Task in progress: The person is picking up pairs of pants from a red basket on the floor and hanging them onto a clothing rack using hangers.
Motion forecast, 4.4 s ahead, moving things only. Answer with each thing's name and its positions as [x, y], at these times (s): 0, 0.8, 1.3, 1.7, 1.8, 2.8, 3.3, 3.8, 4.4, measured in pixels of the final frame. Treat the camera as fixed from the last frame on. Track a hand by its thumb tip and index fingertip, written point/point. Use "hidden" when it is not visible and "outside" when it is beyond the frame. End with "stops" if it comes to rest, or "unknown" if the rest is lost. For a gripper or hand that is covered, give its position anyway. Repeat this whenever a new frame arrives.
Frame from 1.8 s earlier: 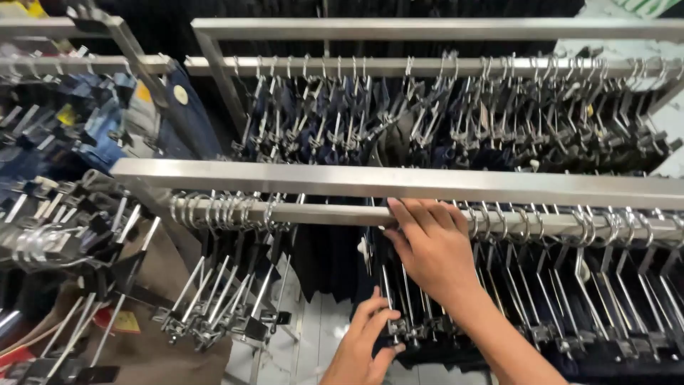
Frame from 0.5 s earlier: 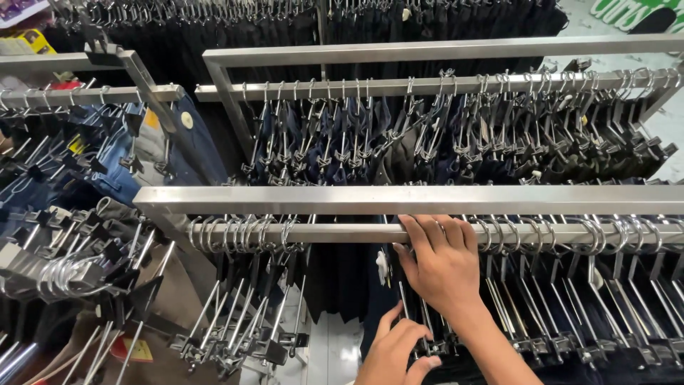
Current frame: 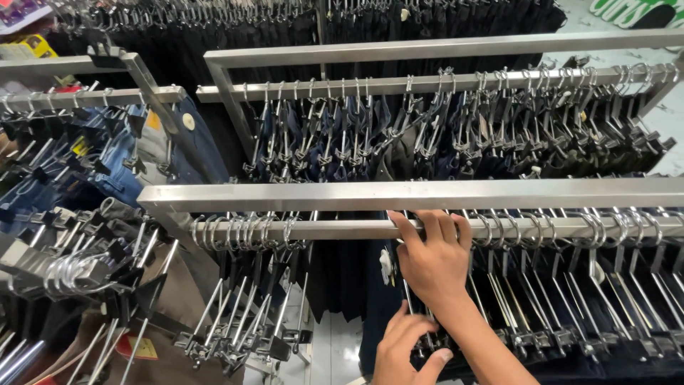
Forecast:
left hand: [448, 347]/[438, 335] [432, 350]/[433, 333] [428, 352]/[431, 332] [437, 354]/[433, 330] [437, 353]/[432, 330] [433, 352]/[436, 325] [446, 349]/[442, 333] [441, 352]/[439, 319] [443, 365]/[431, 334]
right hand: [412, 233]/[393, 212] [400, 239]/[405, 214] [415, 268]/[424, 244] [423, 276]/[425, 258] [425, 281]/[430, 263] [437, 344]/[434, 328] unknown

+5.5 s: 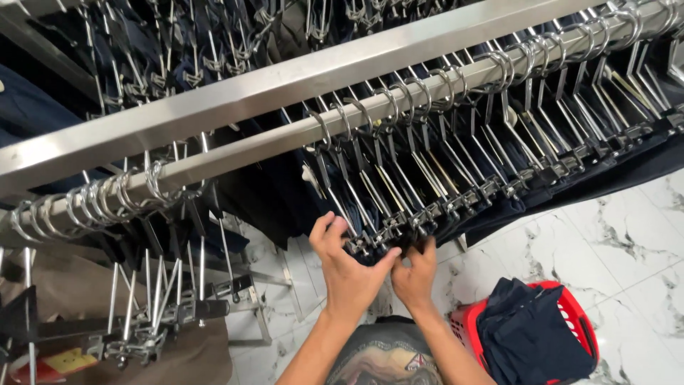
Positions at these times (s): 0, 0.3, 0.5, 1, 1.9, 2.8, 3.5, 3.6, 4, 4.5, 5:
navy blue pants with black tag: [537, 337] [537, 337] [537, 337] [537, 337] [537, 337] [537, 337] [537, 337] [537, 337] [537, 337] [531, 351] [527, 347]
left hand: [397, 250]/[341, 219] [395, 247]/[344, 219] [396, 249]/[343, 221] [392, 242]/[343, 219] [368, 252]/[362, 239] [372, 358]/[383, 332] [421, 370]/[420, 367] [434, 378]/[434, 374] [478, 350]/[479, 339] [499, 352]/[499, 330] [493, 336]/[503, 331]
right hand: [395, 249]/[395, 249] [410, 256]/[421, 251] [409, 248]/[408, 247] [441, 236]/[476, 213] [418, 226]/[424, 225] [405, 373]/[404, 363] outside [472, 384]/[467, 381] [490, 361]/[500, 353] [503, 354]/[509, 343] [538, 363]/[543, 366]

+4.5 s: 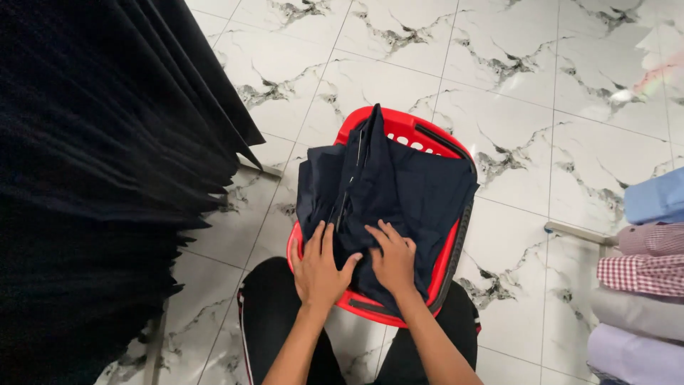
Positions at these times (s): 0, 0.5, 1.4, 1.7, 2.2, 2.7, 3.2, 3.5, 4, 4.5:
navy blue pants with black tag: [393, 209] [387, 208] [401, 229] [398, 233] [433, 226] [416, 244] [418, 258] [425, 290] [677, 246] hidden
left hand: [357, 254]/[331, 225] [336, 241]/[338, 221] [322, 245]/[328, 229] [368, 264]/[368, 248] [368, 263]/[375, 256] [386, 283]/[378, 254] [397, 288]/[407, 288] [438, 318]/[452, 310] outside/[651, 232] unknown
right hand: [375, 247]/[369, 225] [417, 214]/[428, 211] [456, 245]/[490, 217] [425, 271]/[457, 244] [519, 261]/[538, 237] [436, 280]/[478, 271] [442, 306]/[468, 284] [449, 336]/[443, 290] outside unknown

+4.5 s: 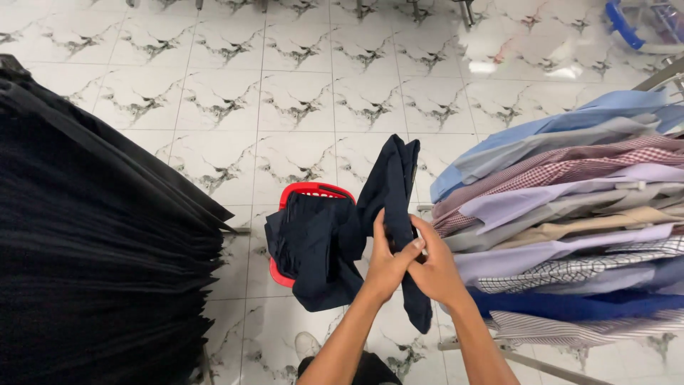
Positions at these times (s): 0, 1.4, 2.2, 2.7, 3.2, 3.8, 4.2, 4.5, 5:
navy blue pants with black tag: [385, 214] [398, 151] outside outside outside outside outside outside outside
left hand: [425, 238]/[388, 202] [360, 162]/[330, 122] outside outside outside outside outside outside outside
right hand: [408, 250]/[409, 209] [465, 168]/[464, 153] outside outside outside outside outside outside outside

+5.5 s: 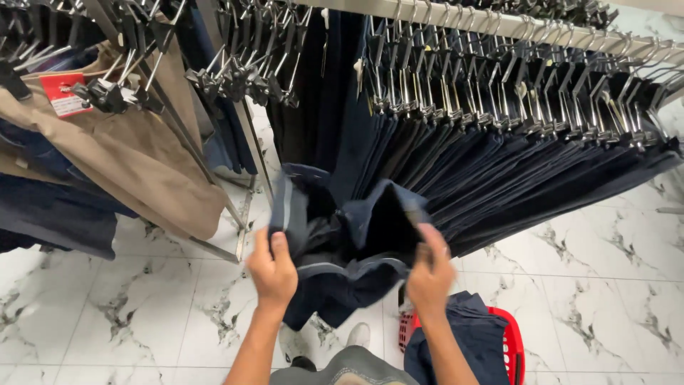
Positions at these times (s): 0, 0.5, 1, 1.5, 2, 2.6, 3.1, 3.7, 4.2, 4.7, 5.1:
navy blue pants with black tag: [344, 246] [344, 259] [343, 296] [339, 294] [340, 298] [360, 308] [369, 307] [363, 310] [347, 290] [350, 309] [354, 294]
left hand: [279, 237]/[278, 233] [269, 232]/[277, 234] [307, 261]/[306, 261] [309, 258]/[304, 265] [288, 280]/[305, 247] [318, 283]/[327, 245] [351, 283]/[356, 277] [341, 245]/[351, 260] [298, 235]/[294, 266] [318, 265]/[303, 289] [312, 257]/[313, 266]
right hand: [424, 250]/[423, 237] [427, 244]/[423, 231] [391, 269]/[396, 270] [384, 284]/[383, 292] [398, 282]/[385, 272] [420, 281]/[407, 274] [424, 260]/[416, 253] [393, 298]/[402, 286] [395, 279]/[399, 269] [393, 287]/[385, 292] [391, 259]/[389, 285]

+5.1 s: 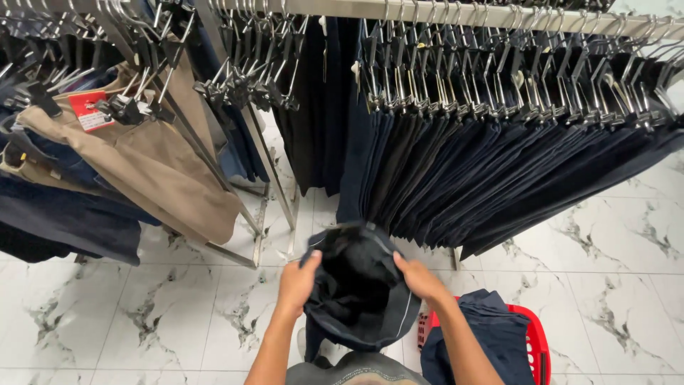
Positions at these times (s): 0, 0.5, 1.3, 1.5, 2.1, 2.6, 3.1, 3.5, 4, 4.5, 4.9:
navy blue pants with black tag: [358, 287] [358, 289] [348, 296] [353, 229] [374, 240] [360, 266] [350, 296] [349, 266] [359, 240] [352, 238] [353, 286]
left hand: [316, 252]/[318, 262] [336, 275]/[321, 289] [328, 263]/[319, 274] [292, 233]/[293, 239] [318, 242]/[317, 245] [309, 246]/[312, 248] [315, 257]/[317, 266] [315, 260]/[315, 262] [322, 250]/[313, 254] [308, 242]/[301, 247] [318, 254]/[313, 261]
right hand: [392, 251]/[393, 277] [383, 276]/[386, 278] [388, 266]/[384, 275] [416, 233]/[414, 240] [428, 245]/[426, 244] [412, 245]/[416, 255] [392, 259]/[395, 266] [389, 272]/[389, 279] [403, 251]/[407, 259] [431, 241]/[424, 227] [404, 259]/[407, 267]

